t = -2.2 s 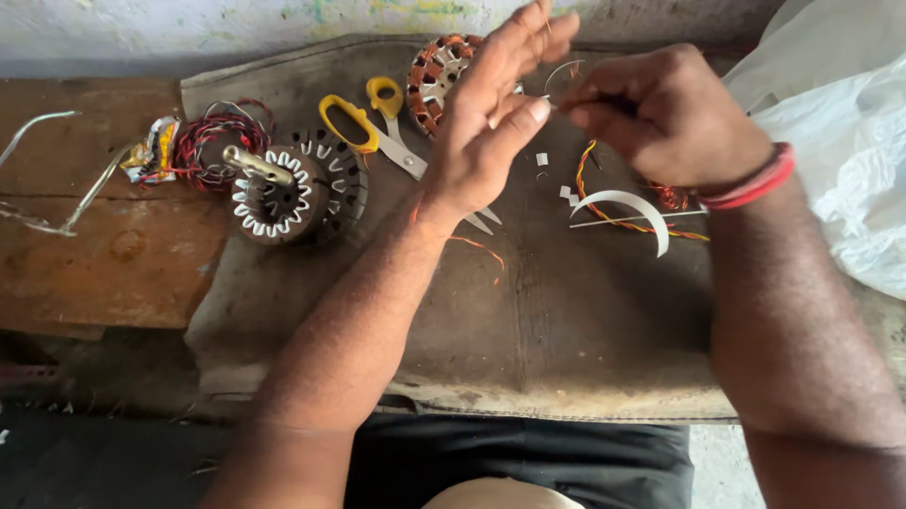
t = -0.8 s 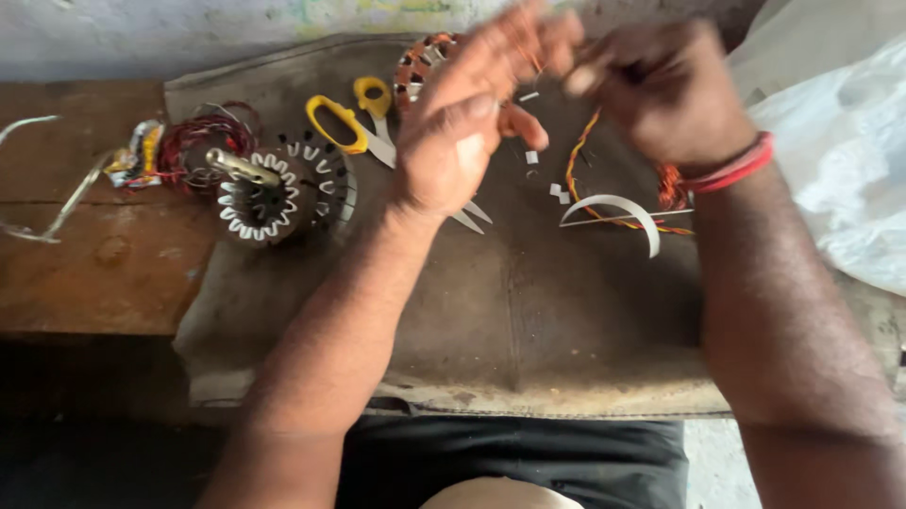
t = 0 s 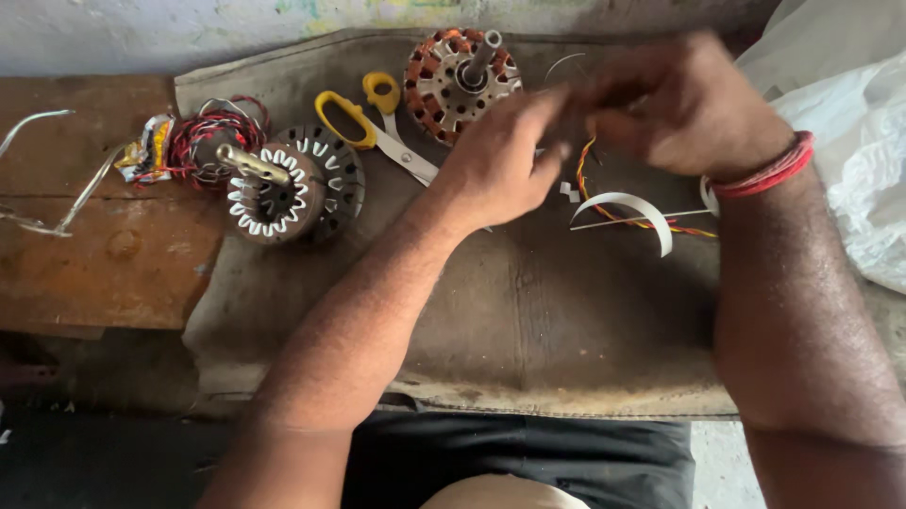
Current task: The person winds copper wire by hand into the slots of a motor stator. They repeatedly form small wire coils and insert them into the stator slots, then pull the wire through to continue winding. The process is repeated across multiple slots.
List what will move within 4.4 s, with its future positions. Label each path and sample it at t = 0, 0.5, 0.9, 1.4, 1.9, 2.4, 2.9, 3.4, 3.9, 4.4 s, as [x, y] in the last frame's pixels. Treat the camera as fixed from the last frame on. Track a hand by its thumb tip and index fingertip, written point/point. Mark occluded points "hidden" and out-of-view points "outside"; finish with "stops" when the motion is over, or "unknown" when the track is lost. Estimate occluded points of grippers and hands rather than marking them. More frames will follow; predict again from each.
small bundle of copper wire: [599, 148] [553, 125] [553, 123] [564, 127] [638, 32] [591, 84] [624, 241] [618, 152] [569, 168] [565, 150]
left hand: [567, 144]/[573, 84] [530, 70]/[551, 89] [540, 81]/[537, 123] [553, 88]/[550, 122] [533, 67]/outside [610, 140]/[579, 41] [618, 208]/[639, 192] [576, 130]/[596, 113] [549, 139]/[554, 132] [550, 104]/[548, 103]
right hand: [602, 119]/[594, 99] [584, 83]/[550, 53] [543, 149]/[554, 91] [554, 154]/[553, 133] [655, 7]/[648, 19] [571, 109]/[608, 104] [652, 37]/[638, 32] [742, 11]/[736, 7] [828, 10]/[808, 26] [587, 144]/[598, 59]

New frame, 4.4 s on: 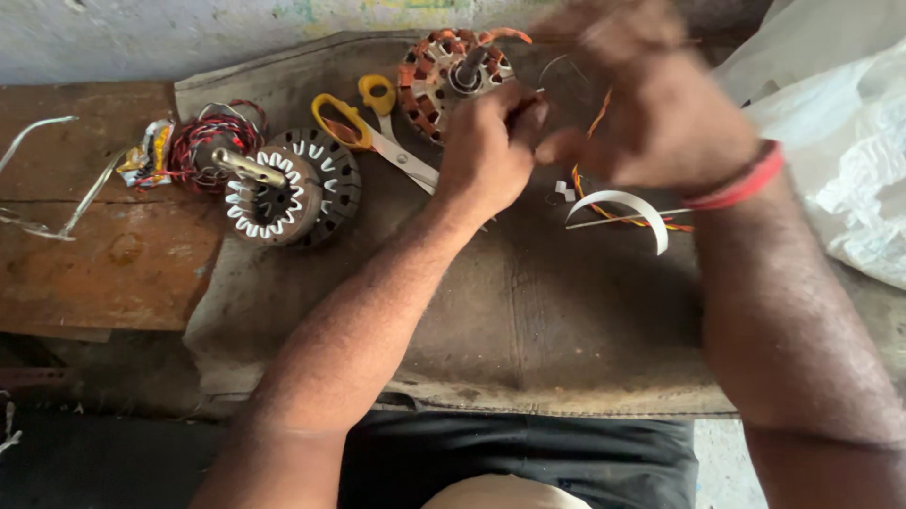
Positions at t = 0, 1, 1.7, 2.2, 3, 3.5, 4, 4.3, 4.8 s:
small bundle of copper wire: [556, 148] [545, 103] [528, 95] [538, 102] [540, 107] [538, 65] [536, 61] [527, 71] [570, 85]
left hand: [541, 102]/[539, 102] [554, 105]/[555, 68] [528, 125]/[519, 96] [549, 131]/[536, 69] [548, 123]/[539, 34] [527, 81]/[521, 69] [516, 76]/[517, 61] [527, 82]/[526, 70] [545, 95]/[545, 81]
right hand: [576, 142]/[584, 57] [541, 114]/[536, 97] [523, 129]/[542, 63] [533, 114]/[542, 76] [561, 88]/[577, 88] [587, 80]/[599, 56] [546, 131]/[536, 112] [561, 121]/[560, 118] [595, 65]/[605, 74]

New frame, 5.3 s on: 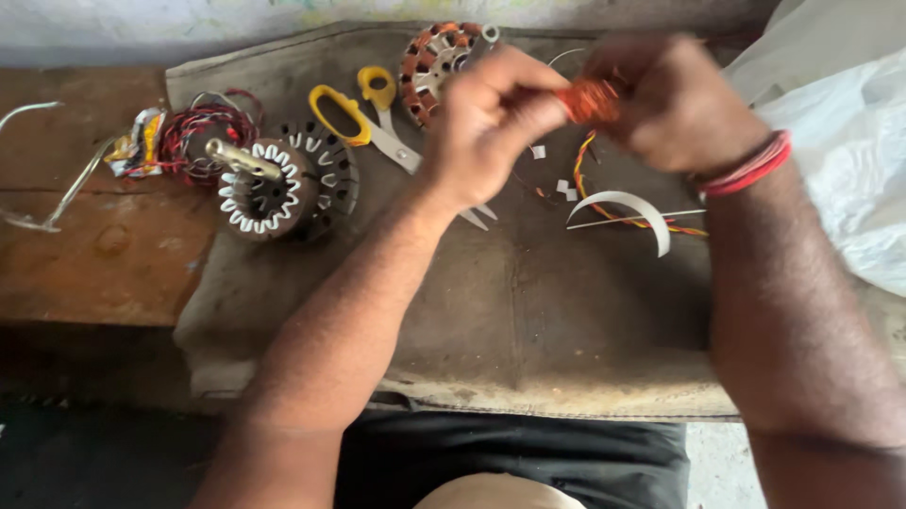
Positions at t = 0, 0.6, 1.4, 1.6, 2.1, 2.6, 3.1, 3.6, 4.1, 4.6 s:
copper-wound motor stator with shaft: [439, 68] [439, 68] [439, 68] [439, 68] [439, 68] [439, 68] [439, 68] [488, 88] [491, 89] [485, 80]
small bundle of copper wire: [589, 102] [548, 83] [600, 125] [552, 64] [555, 65] [569, 97] [602, 117] hidden hidden hidden
left hand: [565, 102]/[560, 88] [542, 86]/[529, 83] [568, 123]/[563, 111] [547, 83]/[531, 80] [538, 79]/[520, 83] [557, 100]/[557, 85] [509, 62]/outside [510, 48]/[440, 18] [464, 41]/[461, 20] [442, 39]/[463, 17]
right hand: [576, 103]/[589, 106] [575, 133]/[571, 127] [592, 110]/[587, 96] [577, 125]/[567, 106] [559, 99]/[561, 95] [561, 113]/[553, 74] [628, 99]/[601, 94] [624, 58]/[620, 26] [551, 115]/[548, 83] [576, 127]/[560, 120]

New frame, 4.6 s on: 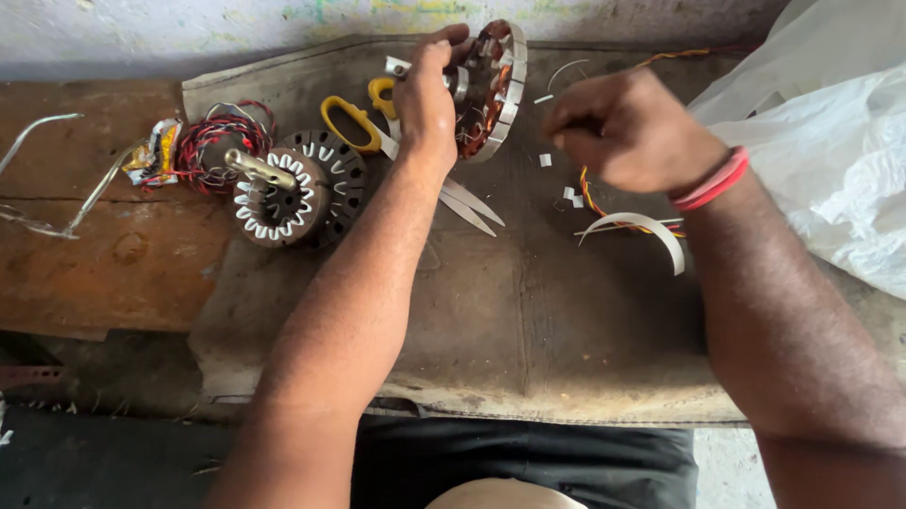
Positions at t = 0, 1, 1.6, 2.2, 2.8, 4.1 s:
left hand: [443, 51]/[463, 30] [435, 51]/[450, 31] [446, 49]/[462, 33] [465, 52]/[475, 33] [441, 48]/[454, 36] [440, 48]/[456, 35]
right hand: [573, 135]/[558, 129] [680, 59]/[656, 64] [578, 112]/[584, 59] [562, 109]/[563, 118] [645, 78]/[635, 5] [641, 45]/[650, 52]

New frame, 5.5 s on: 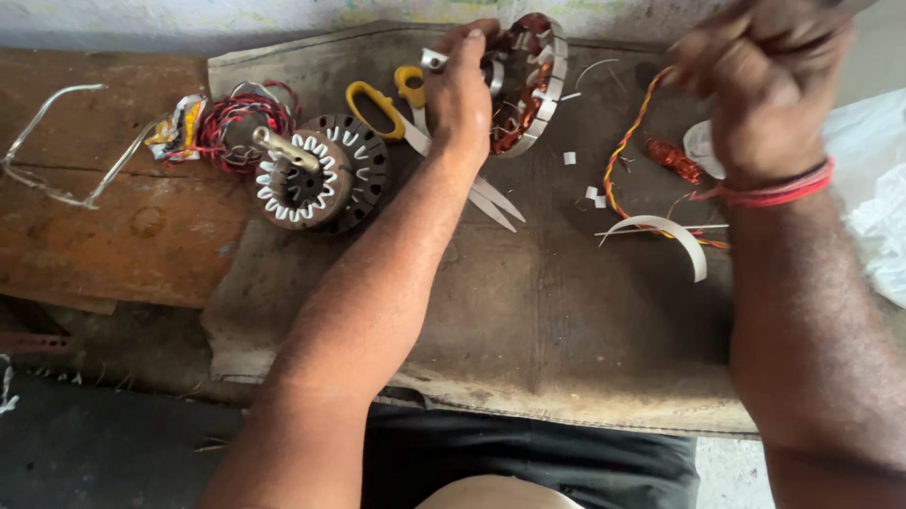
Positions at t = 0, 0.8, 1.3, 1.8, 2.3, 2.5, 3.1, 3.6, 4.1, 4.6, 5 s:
right hand: [710, 54]/[705, 71] [579, 156]/[584, 107] [579, 117]/[589, 115] [675, 65]/[691, 60] [592, 107]/[598, 41] [574, 112]/[582, 92] [685, 66]/[694, 60] [572, 120]/[578, 101] [702, 62]/[700, 57] [660, 57]/[673, 44] [580, 114]/[584, 110]

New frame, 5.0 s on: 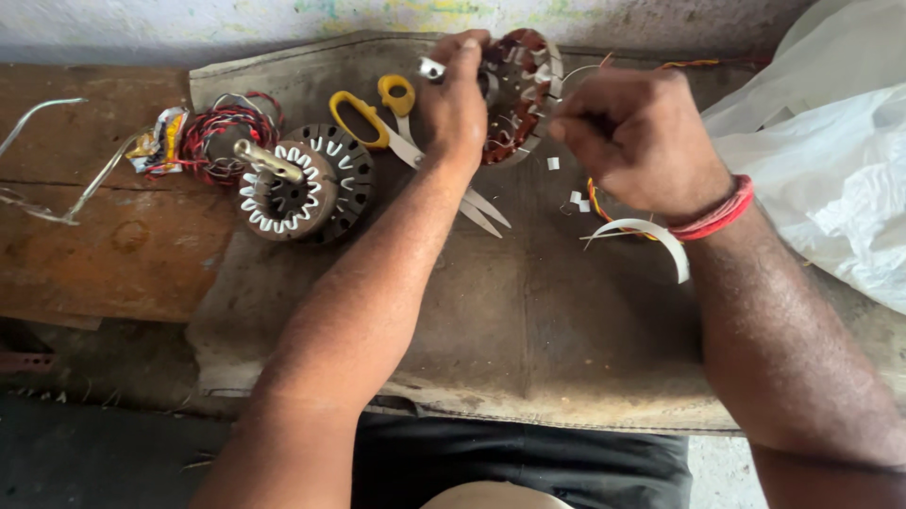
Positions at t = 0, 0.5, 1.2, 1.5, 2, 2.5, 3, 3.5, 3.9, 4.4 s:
right hand: [562, 124]/[565, 119] [639, 71]/[649, 82] [686, 64]/[689, 60] [668, 71]/[685, 52] [559, 133]/[569, 110] [638, 68]/[638, 68] [699, 56]/[704, 47] [690, 64]/[700, 49] [569, 123]/[576, 122] [637, 121]/[650, 107]

